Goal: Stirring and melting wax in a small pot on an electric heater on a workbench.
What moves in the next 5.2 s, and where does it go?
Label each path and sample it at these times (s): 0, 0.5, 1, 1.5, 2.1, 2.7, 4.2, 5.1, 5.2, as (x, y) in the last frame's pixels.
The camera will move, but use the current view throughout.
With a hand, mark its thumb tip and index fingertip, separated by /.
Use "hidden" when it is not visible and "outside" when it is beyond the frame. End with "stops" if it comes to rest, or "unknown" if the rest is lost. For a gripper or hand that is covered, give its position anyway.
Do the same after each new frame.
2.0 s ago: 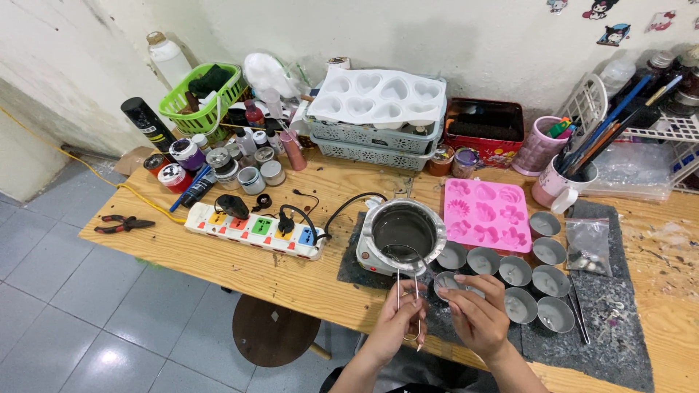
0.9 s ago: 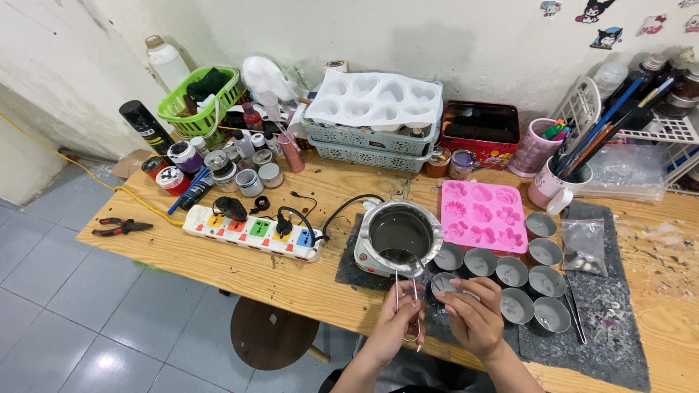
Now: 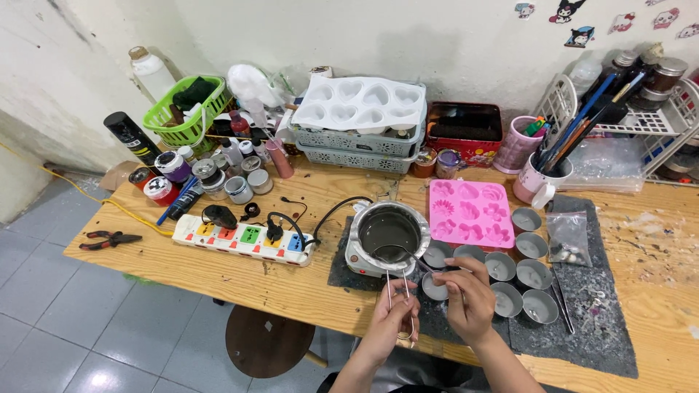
metal spoon: (416, 262) (415, 253) (414, 250) (421, 245) (424, 238) stops
black tweezers: (562, 303) (562, 303) (562, 303) (562, 303) (560, 298) (452, 276) (636, 318) (597, 321) (582, 313)
left hand: (410, 297)/(413, 287) (408, 298)/(413, 288) (407, 296)/(411, 286) (416, 297)/(418, 283) (431, 291)/(428, 273) (428, 294)/(427, 277) (426, 293)/(428, 279) (419, 294)/(422, 279) (415, 293)/(420, 280)
right hand: (444, 278)/(438, 275) (454, 251)/(443, 251) (458, 238)/(445, 238) (440, 244)/(441, 228) (558, 307)/(572, 309) (467, 284)/(466, 270) (647, 329)/(653, 327) (586, 318)/(595, 317) (577, 310)/(586, 312)

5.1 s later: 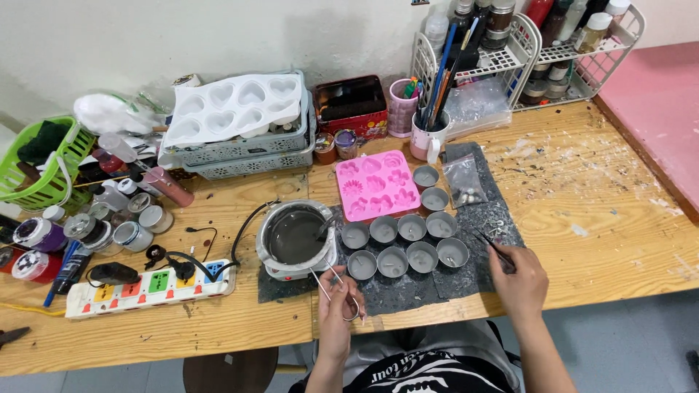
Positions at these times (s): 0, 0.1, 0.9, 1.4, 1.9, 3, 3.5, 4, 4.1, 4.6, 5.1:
metal spoon: (323, 227) (323, 227) (323, 227) (323, 227) hidden (308, 247) (323, 238) (313, 227) (304, 226) (293, 237) (294, 239)
black tweezers: (497, 251) (484, 249) (469, 261) stops
small round metal tealight cup: (426, 176) (426, 176) (425, 176) (401, 180) (301, 239) (285, 243) (285, 243) (285, 243) (290, 242) (290, 243) (296, 244)
left hand: (342, 284)/(344, 268) (339, 285)/(342, 270) (313, 296)/(327, 284) (316, 300)/(327, 286) (325, 297)/(334, 284) (332, 297)/(338, 284) stops
right hand: (488, 252)/(495, 248) (480, 247)/(487, 246) (440, 175)/(446, 174) (416, 171)/(424, 170) (306, 223)/(314, 220) (323, 236)/(317, 233) (345, 210)/(336, 219) (348, 201)/(340, 203) (336, 211)/(331, 209) (321, 250)/(312, 240) (316, 252)/(308, 242)

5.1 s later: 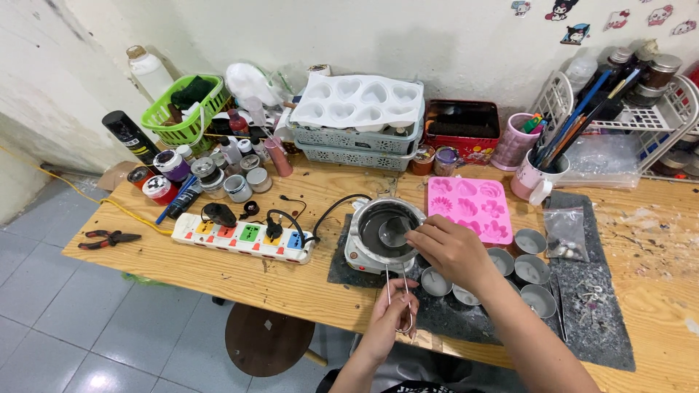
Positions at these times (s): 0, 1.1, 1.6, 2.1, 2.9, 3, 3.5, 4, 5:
metal spoon: (405, 226) (403, 223) (403, 223) (399, 222) (405, 222) (405, 223) (405, 226) (382, 228) (393, 217)
small round metal tealight cup: (393, 233) (390, 238) (388, 232) (389, 229) (392, 239) (391, 239) (393, 238) (377, 233) (380, 230)
left hand: (407, 295)/(414, 286) (393, 294)/(405, 287) (338, 281)/(346, 268) (331, 276)/(339, 265) (331, 276)/(340, 265) (331, 277)/(341, 266) (331, 276)/(341, 266) (337, 280)/(347, 268) (352, 291)/(366, 277)
right hand: (413, 246)/(410, 233) (413, 237)/(413, 229) (412, 239)/(411, 230) (419, 241)/(410, 229) (433, 220)/(428, 219) (437, 220)/(432, 220) (427, 237)/(424, 229) (409, 245)/(397, 233) (421, 241)/(412, 227)

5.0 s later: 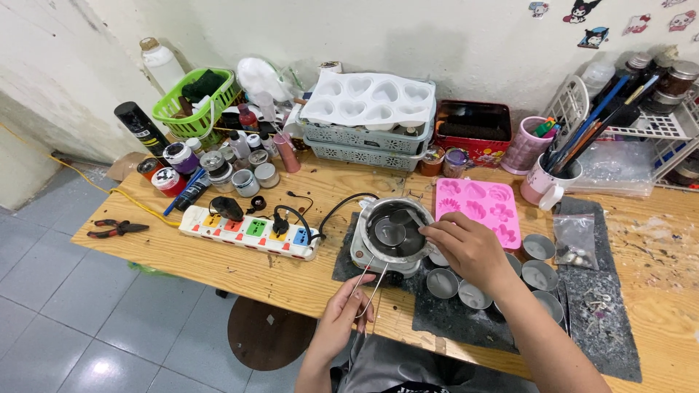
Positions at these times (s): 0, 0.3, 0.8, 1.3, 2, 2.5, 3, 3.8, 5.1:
metal spoon: (414, 218) (412, 223) (412, 231) (412, 237) (409, 246) (409, 246) (409, 246) (399, 235) (414, 243)
small round metal tealight cup: (390, 230) (396, 228) (401, 230) (401, 234) (397, 229) (401, 236) (401, 233) (394, 233) (402, 240)
left hand: (359, 290)/(374, 277) (360, 291)/(374, 277) (361, 291)/(374, 278) (361, 292)/(376, 279) (346, 285)/(355, 266) (340, 277)/(352, 259) (340, 277)/(353, 263) stops
right hand: (432, 243)/(424, 229) (423, 243)/(417, 232) (418, 243)/(418, 233) (416, 239)/(418, 231) (410, 227)/(410, 218) (403, 240)/(395, 233) (444, 230)/(423, 222) (436, 237)/(429, 226) (440, 248)/(429, 238)

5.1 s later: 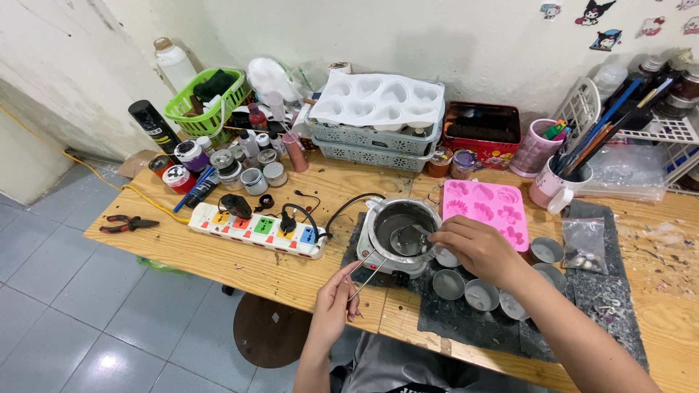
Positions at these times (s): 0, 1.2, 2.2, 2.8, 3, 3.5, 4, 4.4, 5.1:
metal spoon: (422, 240) (418, 237) (423, 242) (399, 232) (397, 228) (407, 229) (407, 232) (407, 237) (401, 238)
left hand: (349, 279)/(359, 263) (388, 272)/(415, 287) (395, 275)/(416, 288) (395, 275)/(416, 288) (398, 275)/(419, 289) (404, 276)/(426, 293) stops
right hand: (444, 249)/(434, 238) (435, 252)/(426, 238) (442, 271)/(432, 254) (415, 246)/(408, 236) (424, 240)/(413, 229) (432, 239)/(423, 229) (427, 231)/(419, 221) (427, 229)/(421, 220) (425, 237)/(417, 227)

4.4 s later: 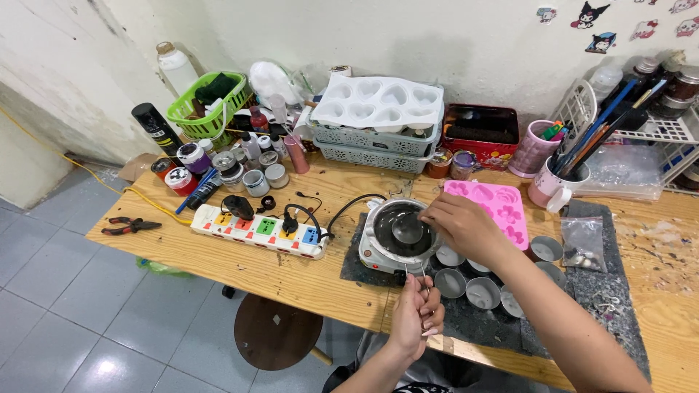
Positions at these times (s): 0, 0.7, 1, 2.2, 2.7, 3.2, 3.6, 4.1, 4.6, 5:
left hand: (406, 273)/(430, 287) (406, 274)/(430, 288) (406, 274)/(429, 287) (419, 263)/(434, 276) (402, 261)/(415, 271) (407, 271)/(425, 282) (421, 257)/(434, 267) (403, 251)/(413, 256) (392, 269)/(406, 279) (396, 277)/(417, 292)
right hand: (429, 226)/(423, 217) (427, 234)/(419, 224) (431, 232)/(423, 223) (436, 217)/(432, 210) (431, 220)/(425, 212) (434, 220)/(429, 212) (437, 217)/(432, 211) (435, 218)/(431, 211) (433, 223)/(428, 216) (443, 235)/(430, 223)

